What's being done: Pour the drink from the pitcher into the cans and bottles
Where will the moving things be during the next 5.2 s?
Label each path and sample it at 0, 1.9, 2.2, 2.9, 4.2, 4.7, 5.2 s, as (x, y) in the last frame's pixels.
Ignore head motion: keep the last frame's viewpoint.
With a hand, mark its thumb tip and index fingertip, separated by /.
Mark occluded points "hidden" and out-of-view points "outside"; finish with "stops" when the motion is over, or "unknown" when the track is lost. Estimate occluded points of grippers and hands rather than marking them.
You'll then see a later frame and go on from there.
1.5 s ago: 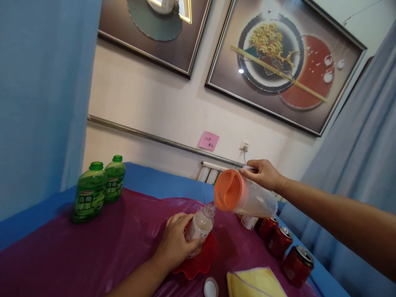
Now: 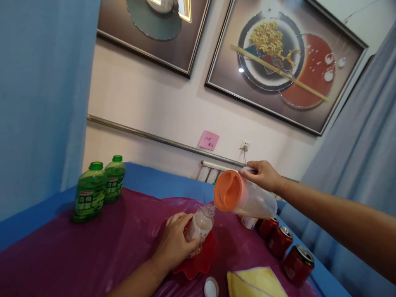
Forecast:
clear pitcher with orange lid: (246, 196) (236, 203) stops
small clear bottle with white label: (200, 229) (196, 222) (195, 220) (196, 221) (201, 229) (202, 229) (201, 233)
white bottle cap: (211, 287) (211, 287) (211, 287) (211, 290) (215, 212) stops
left hand: (198, 239)/(196, 216) (197, 228)/(192, 210) (197, 225)/(191, 207) (197, 228)/(191, 210) (200, 243)/(200, 218) (200, 243)/(200, 218) (199, 248)/(201, 221)
right hand: (237, 173)/(255, 176) (250, 196)/(249, 209) (257, 200)/(255, 204) outside/(205, 277) (213, 217)/(212, 206) (216, 215)/(214, 204) (219, 220)/(214, 208)

